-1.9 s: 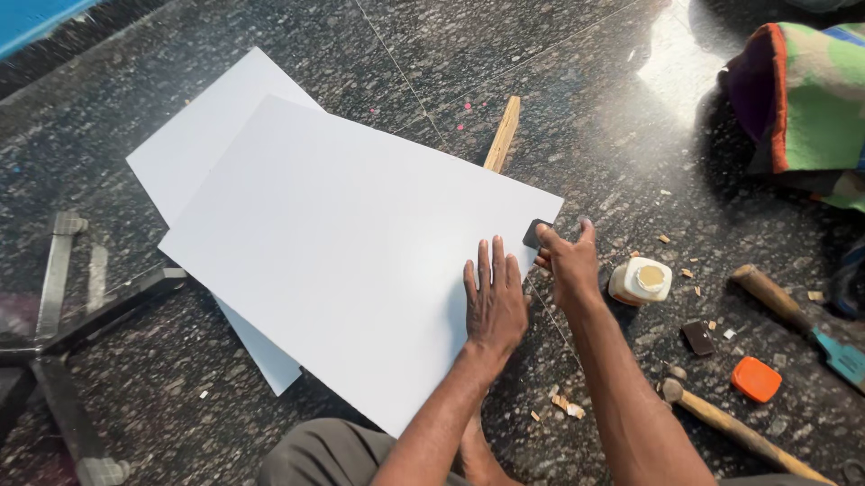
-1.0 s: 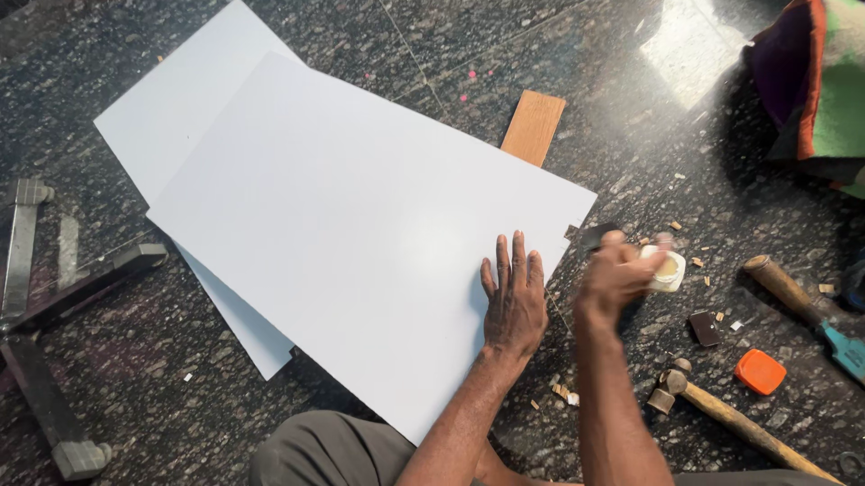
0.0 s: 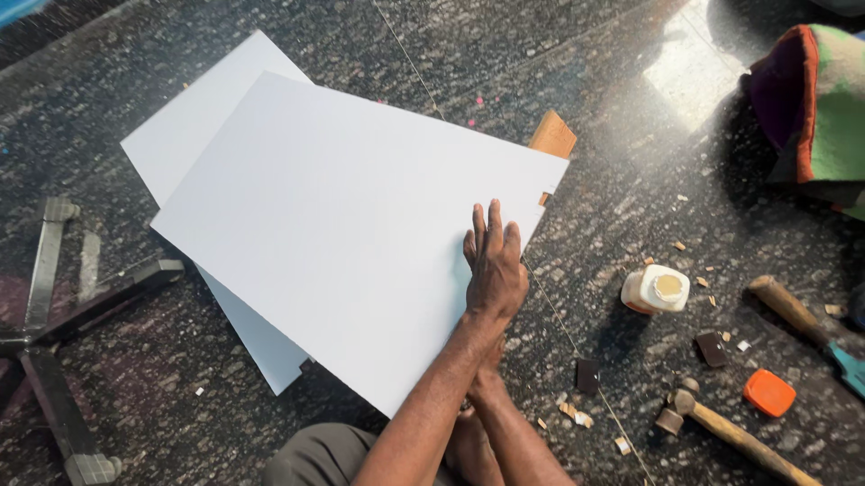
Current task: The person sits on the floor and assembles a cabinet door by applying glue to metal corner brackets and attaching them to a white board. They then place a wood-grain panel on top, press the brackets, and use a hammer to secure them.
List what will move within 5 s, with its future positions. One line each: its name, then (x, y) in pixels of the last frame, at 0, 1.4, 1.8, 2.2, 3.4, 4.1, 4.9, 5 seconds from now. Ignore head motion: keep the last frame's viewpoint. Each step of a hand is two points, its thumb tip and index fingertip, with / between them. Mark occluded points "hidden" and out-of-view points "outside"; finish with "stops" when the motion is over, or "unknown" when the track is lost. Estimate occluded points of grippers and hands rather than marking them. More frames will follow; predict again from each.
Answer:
white notched board: (358, 227) (368, 234) (366, 233) (363, 235) (342, 242) stops
wooden plank: (551, 136) (569, 182) (558, 193) (547, 190) (536, 171) stops
left hand: (509, 260)/(511, 225) (518, 260)/(516, 240) (514, 247)/(509, 223) (495, 246)/(496, 211) (507, 283)/(512, 260) (655, 307)/(667, 276) (647, 321)/(663, 291) (649, 321)/(667, 293)
right hand: (446, 320)/(470, 289) (491, 307)/(505, 291) (482, 258)/(503, 241) (456, 258)/(450, 235) (715, 334)/(708, 293) (704, 346)/(694, 314) (678, 369)/(662, 322) (665, 367)/(657, 319)

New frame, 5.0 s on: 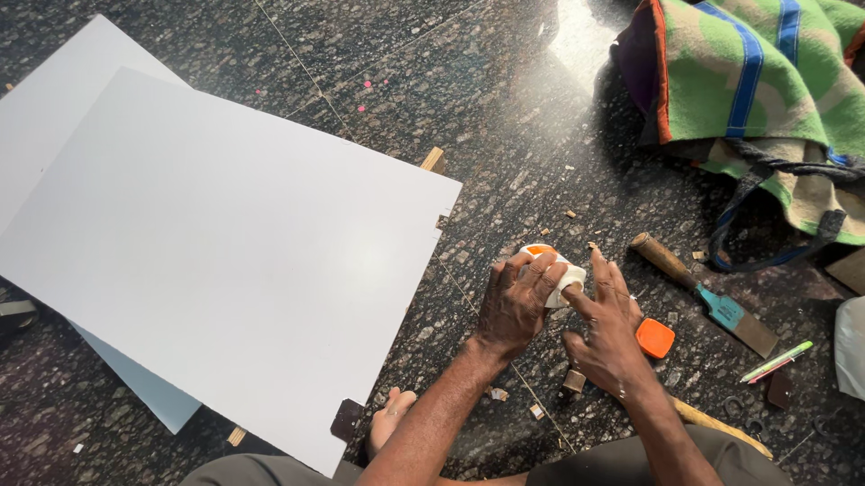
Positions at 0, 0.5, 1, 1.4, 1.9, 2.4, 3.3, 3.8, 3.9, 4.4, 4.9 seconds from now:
white glue bottle: (557, 275) (563, 280) (551, 270) (533, 264) stops
left hand: (552, 295)/(561, 266) (553, 292)/(564, 264) (566, 292)/(542, 248) (539, 292)/(514, 239) (409, 335)/(394, 306) (396, 331)/(396, 312) (397, 333)/(397, 309) (398, 333)/(398, 313) (401, 328)/(396, 306) (398, 334)/(392, 300) (397, 335)/(392, 303)
right hand: (571, 337)/(560, 291) (581, 330)/(569, 302) (608, 314)/(597, 281) (548, 295)/(531, 247) (475, 242)/(456, 210) (481, 234)/(462, 219) (459, 250)/(443, 225) (465, 263)/(451, 238) (473, 261)/(459, 233) (447, 264)/(441, 240) (463, 245)/(437, 238)

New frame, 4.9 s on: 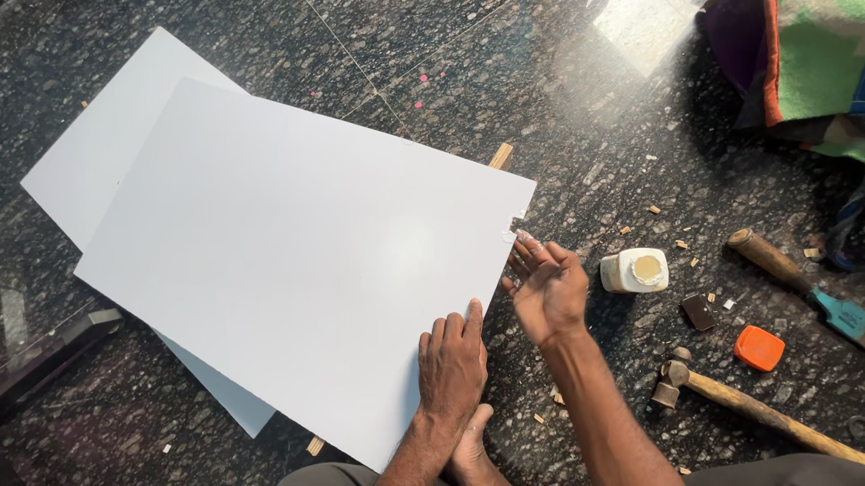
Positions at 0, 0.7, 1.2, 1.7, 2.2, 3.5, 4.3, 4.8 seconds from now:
left hand: (477, 339)/(471, 305) (478, 340)/(472, 307) (656, 296)/(630, 229) (659, 288)/(642, 240) (613, 281)/(607, 239) (476, 326)/(474, 292) stops
right hand: (552, 244)/(517, 235) (570, 241)/(540, 236) (712, 301)/(667, 264) (699, 306)/(656, 271) (692, 300)/(651, 269) (571, 202)/(518, 232) (582, 214)/(524, 225) (572, 201)/(528, 218)

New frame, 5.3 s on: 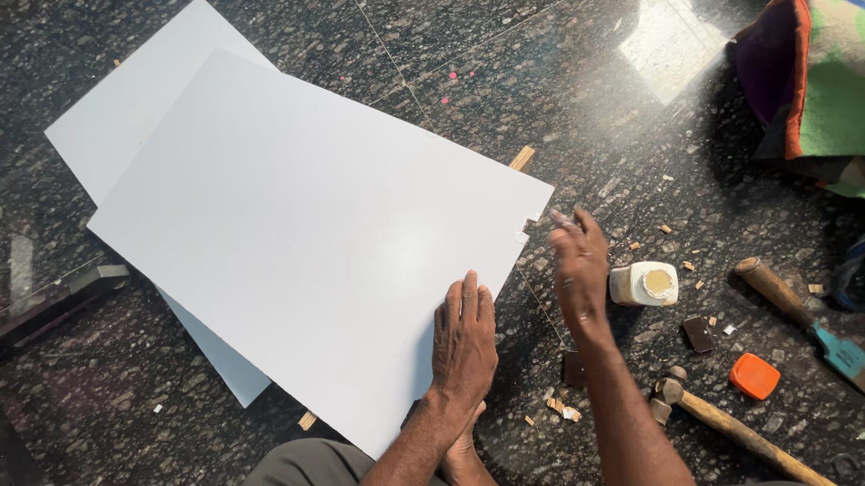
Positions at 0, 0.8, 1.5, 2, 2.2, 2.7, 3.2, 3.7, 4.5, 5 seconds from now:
dark metal bracket: (572, 369) (572, 369) (572, 369) (572, 369) (572, 369) (572, 369) (572, 369) (572, 357) (549, 390) (557, 388)
left hand: (478, 324)/(480, 291) (478, 323)/(479, 290) (478, 323)/(479, 291) (477, 331)/(475, 297) (474, 330)/(473, 296) (473, 330)/(473, 298) (524, 354)/(529, 324) (589, 376)/(577, 367) (553, 404)/(546, 395) (562, 403)/(553, 393)
right hand: (564, 236)/(563, 223) (579, 239)/(539, 230) (594, 246)/(543, 243) (572, 246)/(530, 242) (600, 240)/(540, 232) (588, 229)/(528, 223) (686, 321)/(680, 297) (721, 358)/(720, 322) (656, 312)/(661, 288) (659, 306)/(668, 272)

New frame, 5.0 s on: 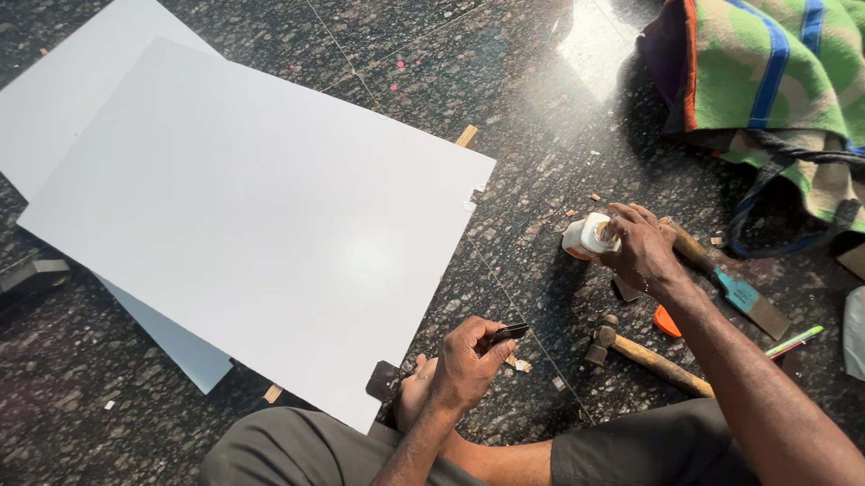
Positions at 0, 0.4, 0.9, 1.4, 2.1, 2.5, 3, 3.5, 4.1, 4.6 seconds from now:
dark metal bracket: (508, 332) (512, 336) (515, 338) (517, 327) (505, 337) (529, 346) (519, 336) (505, 334) (491, 323) (491, 318)
left hand: (513, 342)/(505, 336) (516, 342)/(510, 339) (518, 346)/(509, 341) (519, 335)/(517, 320) (514, 339)/(512, 327) (521, 351)/(524, 338) (523, 345)/(519, 331) (509, 340)/(506, 323) (494, 329)/(488, 317) (494, 328)/(489, 312)
right hand: (594, 261)/(599, 230) (585, 261)/(589, 235) (619, 249)/(603, 228) (623, 312)/(600, 248) (553, 369)/(520, 324) (577, 351)/(553, 314) (565, 379)/(572, 280) (551, 390)/(534, 322) (559, 359)/(528, 320) (536, 355)/(557, 288)

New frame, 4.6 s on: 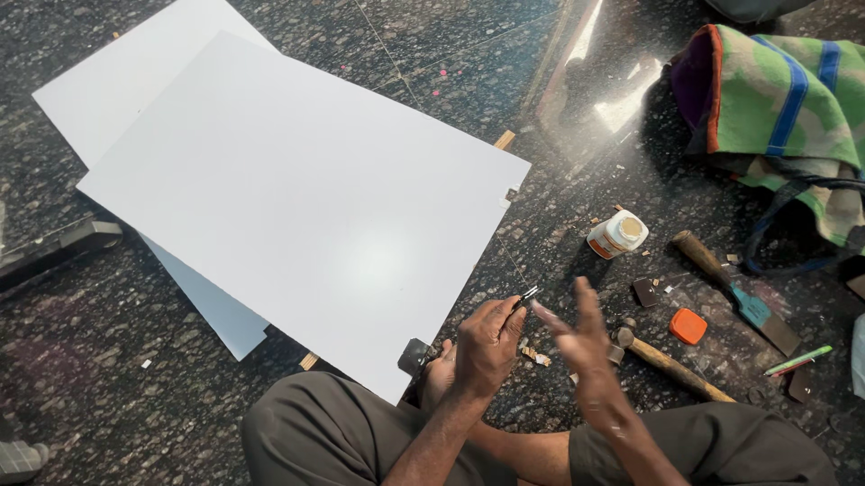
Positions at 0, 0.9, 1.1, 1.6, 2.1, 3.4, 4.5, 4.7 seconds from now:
dark metal bracket: (524, 298) (531, 301) (537, 298) (540, 301) (536, 315) stops
left hand: (524, 311)/(520, 296) (530, 313)/(527, 294) (531, 313)/(526, 295) (529, 315)/(527, 295) (531, 322)/(533, 303) (517, 310)/(526, 297) (528, 323)/(533, 309) (521, 320)/(527, 304)
right hand: (564, 336)/(584, 280) (570, 346)/(542, 307) (577, 342)/(546, 300) (602, 327)/(583, 273) (591, 334)/(583, 275) (604, 339)/(574, 311) (586, 333)/(553, 299) (607, 328)/(585, 333)

